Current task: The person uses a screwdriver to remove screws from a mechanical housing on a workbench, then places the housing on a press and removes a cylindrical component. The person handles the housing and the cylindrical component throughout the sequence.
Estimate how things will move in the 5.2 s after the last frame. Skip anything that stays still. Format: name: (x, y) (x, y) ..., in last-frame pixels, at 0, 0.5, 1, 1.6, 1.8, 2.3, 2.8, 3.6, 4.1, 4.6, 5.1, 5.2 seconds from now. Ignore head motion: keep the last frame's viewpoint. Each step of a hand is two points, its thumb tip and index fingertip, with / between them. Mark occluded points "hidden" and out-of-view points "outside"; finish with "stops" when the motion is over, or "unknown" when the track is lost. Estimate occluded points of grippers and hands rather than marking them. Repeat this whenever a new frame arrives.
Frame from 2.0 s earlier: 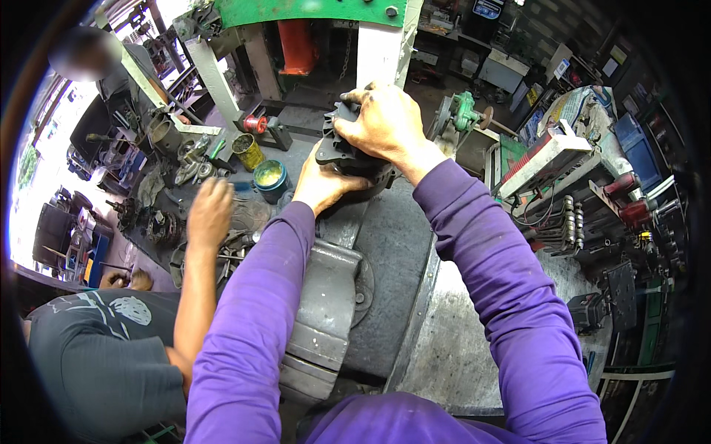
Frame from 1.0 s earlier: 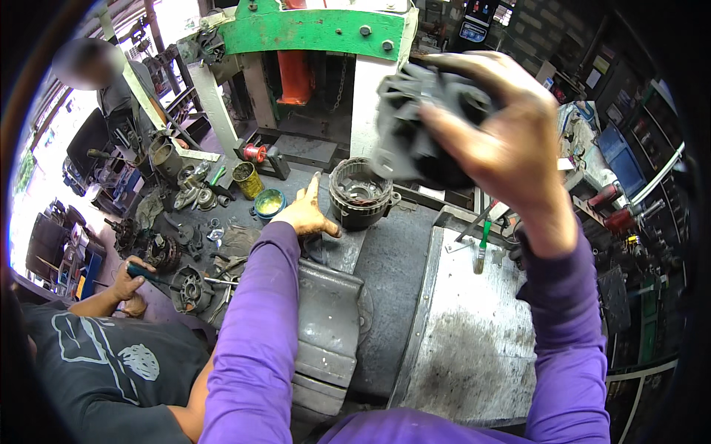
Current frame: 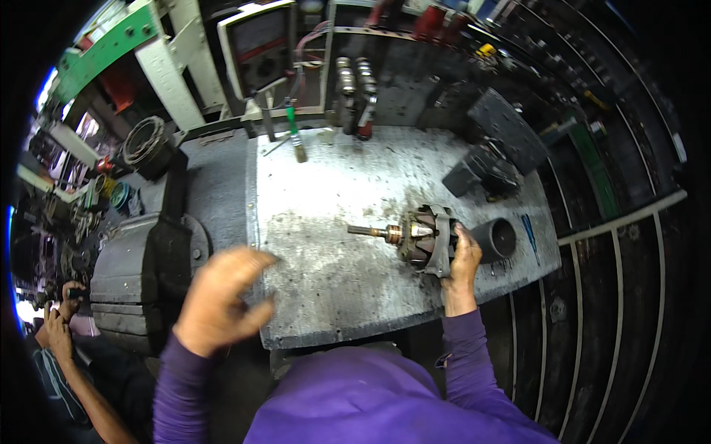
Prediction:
alternator rotor with shaft and front cover: (422, 240) (449, 283) (519, 269) (519, 236) stops
round alternator stator housing: (150, 147) (150, 147) (150, 147) (150, 147) (150, 147) (150, 147) (150, 147) (150, 147) (151, 148) (157, 156) (282, 213) (319, 230)
left hand: (263, 294)/(271, 261) (429, 323)/(417, 256) (495, 289)/(476, 242) (480, 218)/(479, 204) (477, 216)/(480, 205) (479, 229)/(461, 208) (341, 292)/(319, 277) (147, 307)/(117, 297) (144, 312)/(121, 298) (145, 313)/(122, 299) (131, 305)/(111, 290) (126, 303)/(109, 288)
right hand: (457, 226)/(448, 222) (470, 276)/(445, 263) (506, 262)/(490, 255) (509, 239)/(502, 221) (505, 238)/(499, 222) (518, 240)/(518, 222) (532, 287)/(499, 274) (181, 140)/(213, 124) (167, 140)/(180, 136) (174, 152)/(192, 133) (311, 214)/(321, 196) (347, 235)/(355, 216)

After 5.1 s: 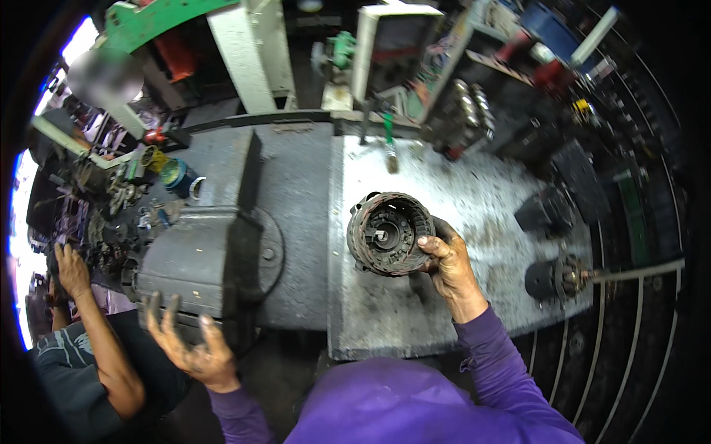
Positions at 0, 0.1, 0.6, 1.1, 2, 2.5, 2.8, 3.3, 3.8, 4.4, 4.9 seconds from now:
round alternator stator housing: (390, 234) (422, 256) (489, 307) (489, 307) (486, 309) (483, 312) (487, 312) (492, 312) (491, 311) (494, 309) (486, 308)
left hand: (201, 316)/(174, 296) (194, 312)/(171, 293) (407, 336)/(407, 310) (474, 343)/(471, 299) (475, 342)/(460, 305) (484, 342)/(464, 304) (487, 337)/(476, 295) (489, 338)/(486, 295) (482, 341)/(484, 294) (485, 336)/(497, 298) (493, 334)/(493, 330)
right hand: (417, 239)/(419, 218) (445, 263)/(446, 242) (502, 310)/(505, 288) (502, 307)/(499, 292) (508, 306)/(506, 304) (507, 312)/(506, 309) (508, 311)/(507, 308) (511, 307)/(509, 305) stops

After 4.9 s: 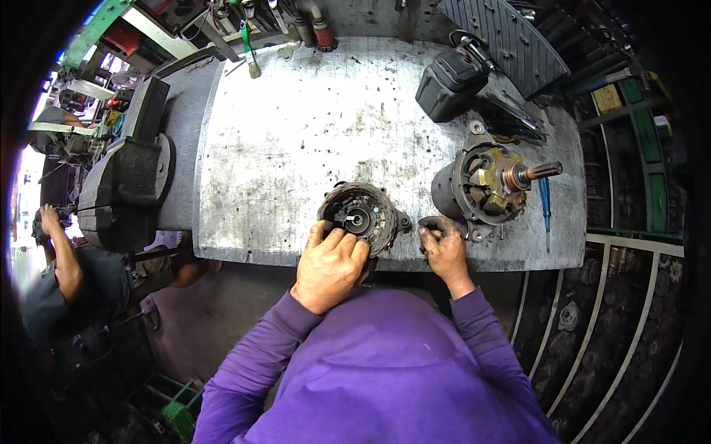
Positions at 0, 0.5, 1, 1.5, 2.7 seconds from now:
round alternator stator housing: (358, 221) (351, 215) (339, 197) (348, 197) (326, 208)
left hand: (363, 260)/(357, 252) (358, 256)/(353, 244) (282, 180)/(315, 177) (308, 187)/(336, 179) (300, 243)/(279, 228)
right hand: (420, 230)/(421, 227) (420, 229)/(421, 227) (422, 228)/(423, 227) (419, 230)/(420, 228) (568, 90)/(567, 91)

